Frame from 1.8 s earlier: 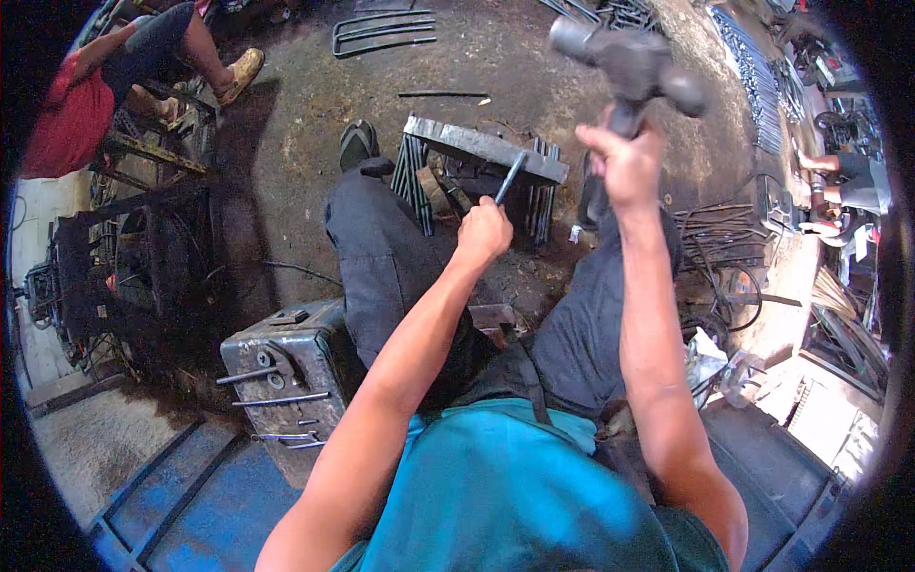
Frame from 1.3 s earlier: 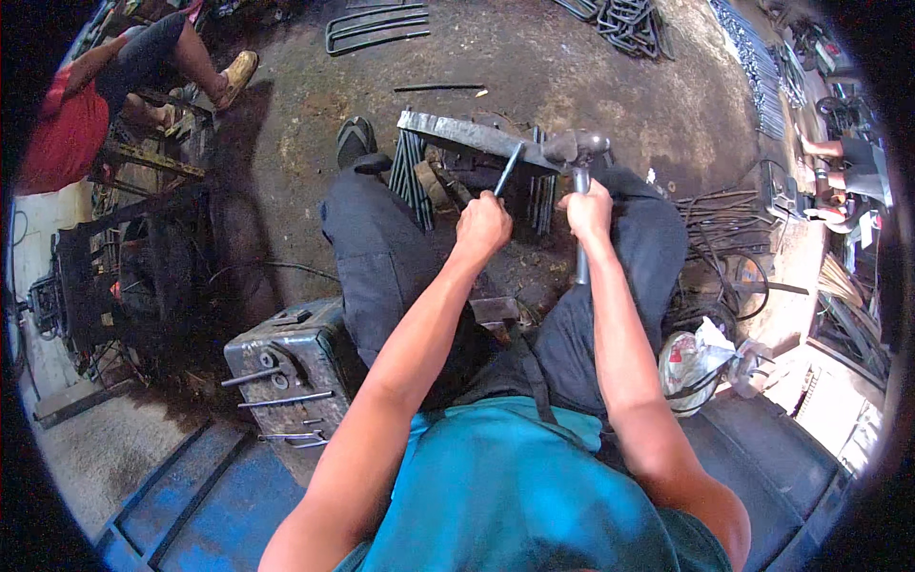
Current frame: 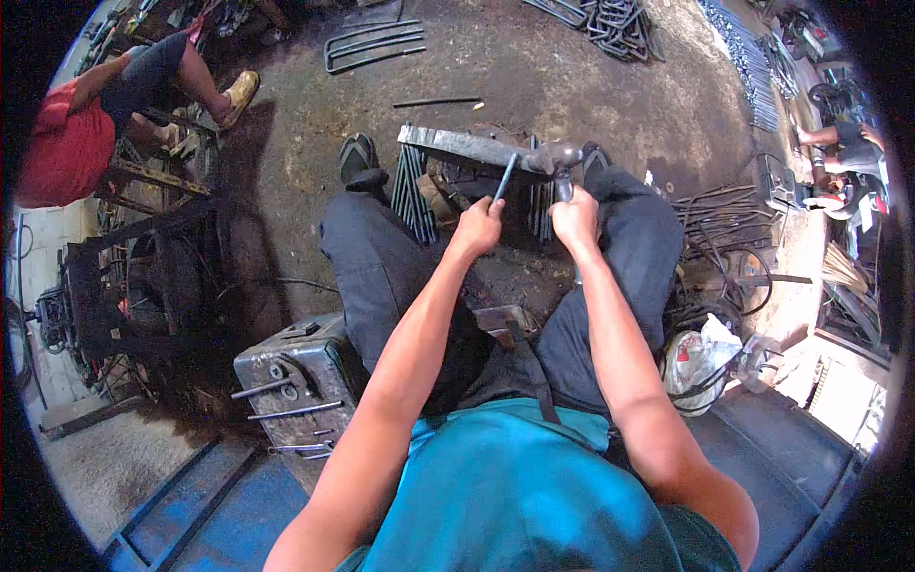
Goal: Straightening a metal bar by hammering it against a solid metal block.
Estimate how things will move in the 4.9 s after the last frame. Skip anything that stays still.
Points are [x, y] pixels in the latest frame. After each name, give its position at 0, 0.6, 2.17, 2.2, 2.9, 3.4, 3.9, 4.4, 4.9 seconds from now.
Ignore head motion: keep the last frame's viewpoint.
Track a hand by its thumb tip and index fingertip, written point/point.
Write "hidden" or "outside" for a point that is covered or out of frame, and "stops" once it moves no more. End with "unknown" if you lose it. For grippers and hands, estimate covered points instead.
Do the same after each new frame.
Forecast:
ball-peen hammer with metal handle: [562, 183] [627, 77] [561, 175] [558, 175] [546, 171] [558, 176] [562, 168] [548, 171] [545, 177]
straight steel rod: [489, 217] [486, 218] [484, 216] [484, 216] [489, 216] [487, 202] [526, 219] [533, 224] [522, 237]
left hand: [499, 198]/[493, 209] [496, 197]/[503, 222] [490, 195]/[495, 218] [491, 194]/[494, 216] [500, 198]/[495, 213] [491, 182]/[499, 209] [540, 198]/[544, 225] [554, 212]/[552, 235] [550, 224]/[535, 235]
right hand: [564, 203]/[562, 201] [575, 100]/[590, 103] [563, 196]/[561, 191] [563, 195]/[560, 190] [558, 181]/[558, 165] [552, 176]/[569, 176] [568, 160]/[567, 171] [549, 169]/[561, 178] [538, 173]/[549, 184]

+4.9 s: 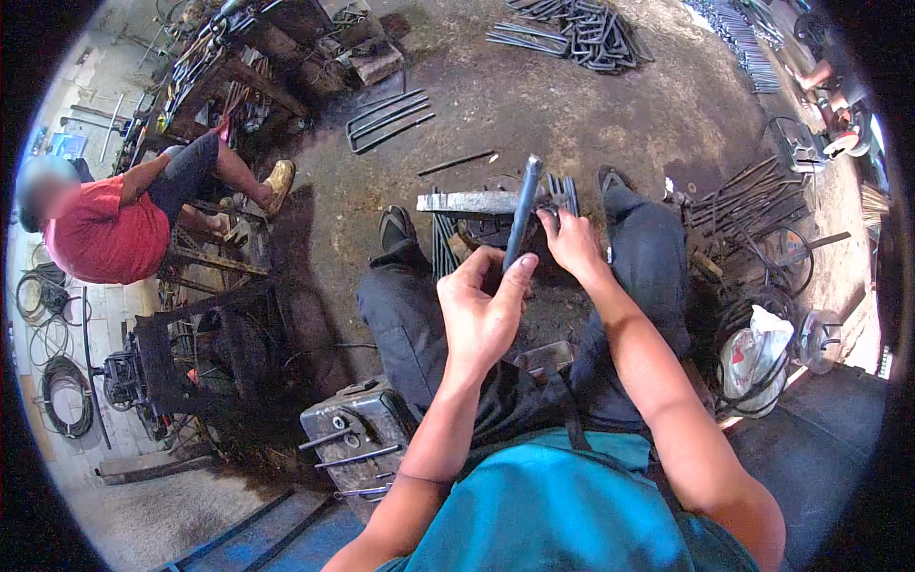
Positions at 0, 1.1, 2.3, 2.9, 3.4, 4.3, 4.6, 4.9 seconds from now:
straight steel rod: [508, 275] [491, 267] [469, 260] [474, 258] [461, 256] [469, 261] stops
left hand: [528, 258]/[521, 271] [501, 237]/[495, 254] [496, 235]/[485, 255] [498, 234]/[490, 251] [488, 231]/[479, 246] [496, 236]/[486, 252] stops
right hand: [541, 213]/[558, 219] [538, 207]/[541, 235] [531, 219]/[541, 220] [535, 231]/[541, 230] stops

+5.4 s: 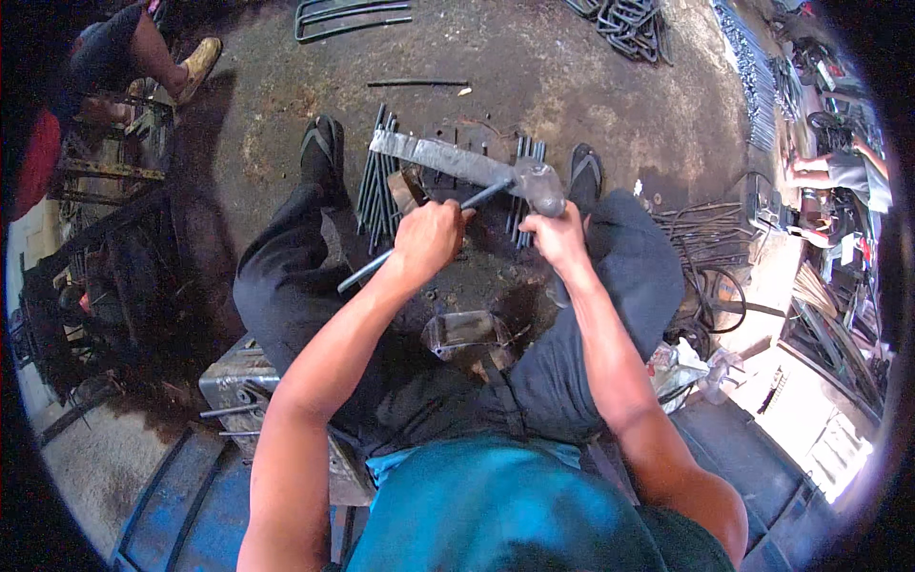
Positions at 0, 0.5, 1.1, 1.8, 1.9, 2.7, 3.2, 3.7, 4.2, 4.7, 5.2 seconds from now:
ball-peen hammer with metal handle: [545, 212] [554, 216] [559, 210] [553, 215] [558, 216] [562, 218] [557, 213] stops
right hand: [523, 225]/[528, 218] [528, 225]/[538, 226] [529, 228]/[538, 225] [531, 230]/[536, 224] [532, 234]/[537, 227] [537, 236]/[542, 232] [531, 229]/[537, 225] [534, 226]/[541, 226] [525, 223]/[533, 219] [528, 232]/[537, 230] [529, 228]/[535, 227]

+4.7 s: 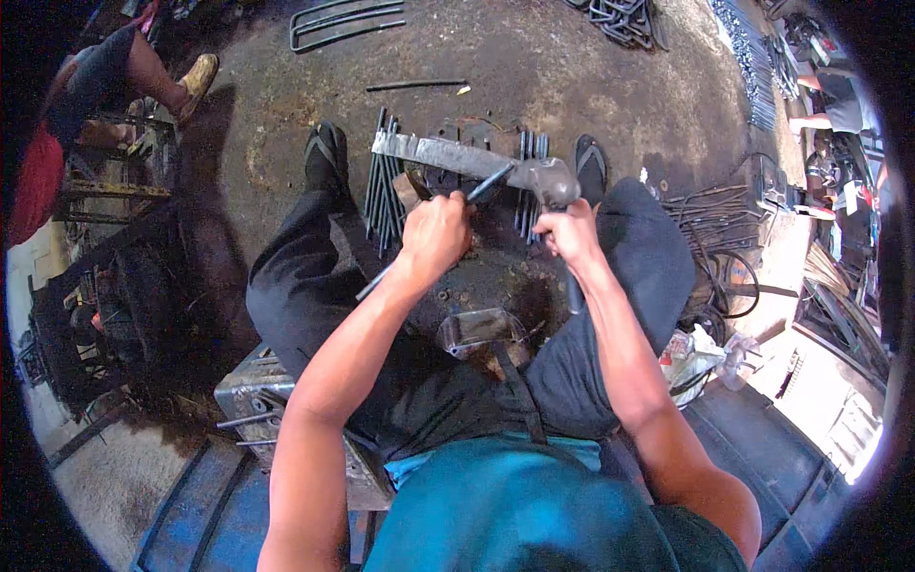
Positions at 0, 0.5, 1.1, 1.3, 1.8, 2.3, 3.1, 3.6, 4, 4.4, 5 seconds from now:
straight steel rod: [435, 229] [436, 220] [457, 212] [477, 219] [484, 225] [486, 210] [483, 214] [480, 221] [453, 222] [450, 225] [446, 232]
left hand: [472, 209]/[456, 209] [474, 205]/[457, 208] [481, 193]/[469, 213] [498, 195]/[501, 222] [492, 188]/[496, 231] [484, 179]/[490, 224] [488, 177]/[492, 217] [494, 181]/[493, 219] [496, 200]/[484, 217] [480, 208]/[463, 213] [469, 219]/[464, 217]

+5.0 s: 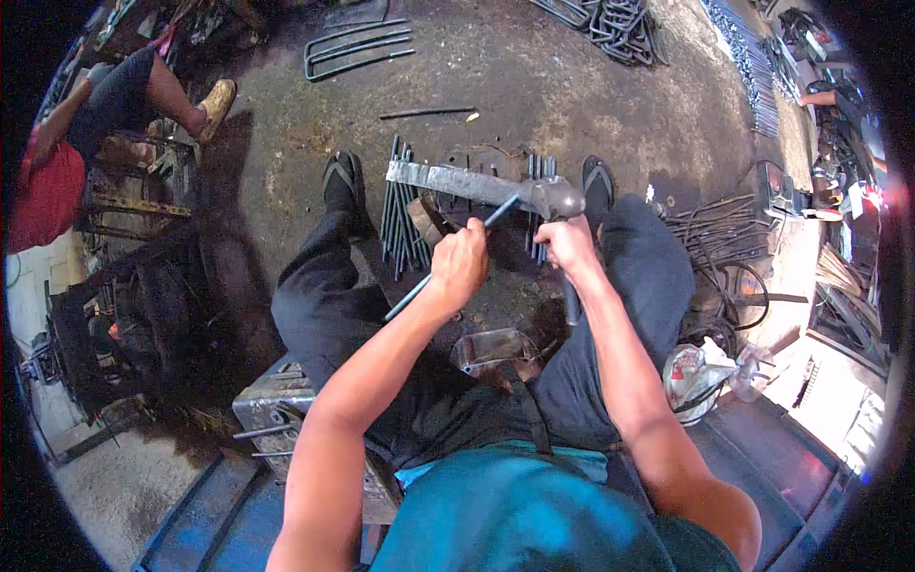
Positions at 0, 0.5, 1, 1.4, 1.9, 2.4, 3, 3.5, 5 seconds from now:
ball-peen hammer with metal handle: [560, 225] [569, 227] [565, 216] [563, 221] [652, 189] [586, 247] [579, 235] [575, 212] [529, 231]
straight steel rod: [452, 256] [449, 252] [455, 243] [454, 250] [452, 245] [440, 247] [652, 405] [803, 530] [774, 532]
left hand: [473, 244]/[468, 241] [471, 240]/[468, 237] [474, 229]/[467, 229] [474, 238]/[471, 232] [470, 236]/[466, 233] [471, 227]/[454, 235] [706, 405]/[685, 346] unknown
right hand: [537, 236]/[545, 238] [547, 238]/[552, 236] [546, 225]/[557, 227] [542, 229]/[550, 234] [615, 217]/[619, 197] [567, 248]/[577, 255] [567, 204]/[567, 220] [566, 186]/[563, 197] [519, 214]/[531, 183]

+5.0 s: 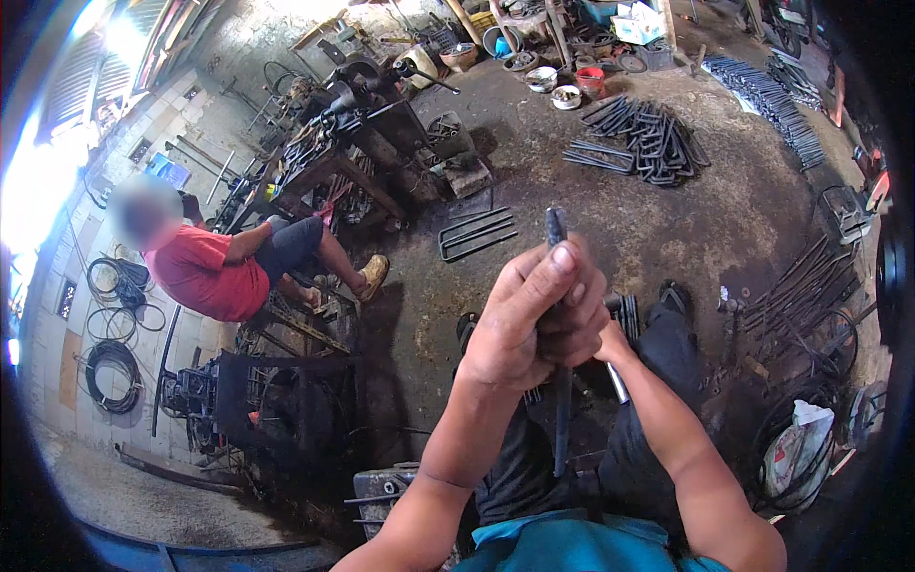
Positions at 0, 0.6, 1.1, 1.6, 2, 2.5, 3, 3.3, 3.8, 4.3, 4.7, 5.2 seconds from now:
ball-peen hammer with metal handle: [603, 350] [596, 335] [598, 331] stops
straight steel rod: [562, 343] [537, 318] [535, 333] [536, 334] [520, 333] [515, 339] [526, 344] [504, 348] [556, 332] [599, 337] [580, 338] [552, 350]
left hand: [545, 236]/[563, 296] [499, 247]/[518, 266] [494, 261]/[510, 282] [476, 261]/[496, 280] [389, 289]/[408, 301] [370, 327]/[387, 339] [400, 341]/[408, 339] [380, 330]/[406, 327] [471, 321]/[488, 320] [574, 413]/[578, 416] [580, 395]/[576, 401] [561, 351]/[554, 365]
right hand: [592, 338]/[601, 314] [592, 347]/[602, 318] [592, 347]/[608, 306] [592, 347]/[613, 303] [591, 345]/[618, 307] [672, 288]/[605, 269] [689, 300]/[633, 262] [619, 326]/[586, 318] [636, 320]/[626, 327] [624, 271]/[616, 287] [589, 297]/[580, 305] [590, 323]/[602, 327]

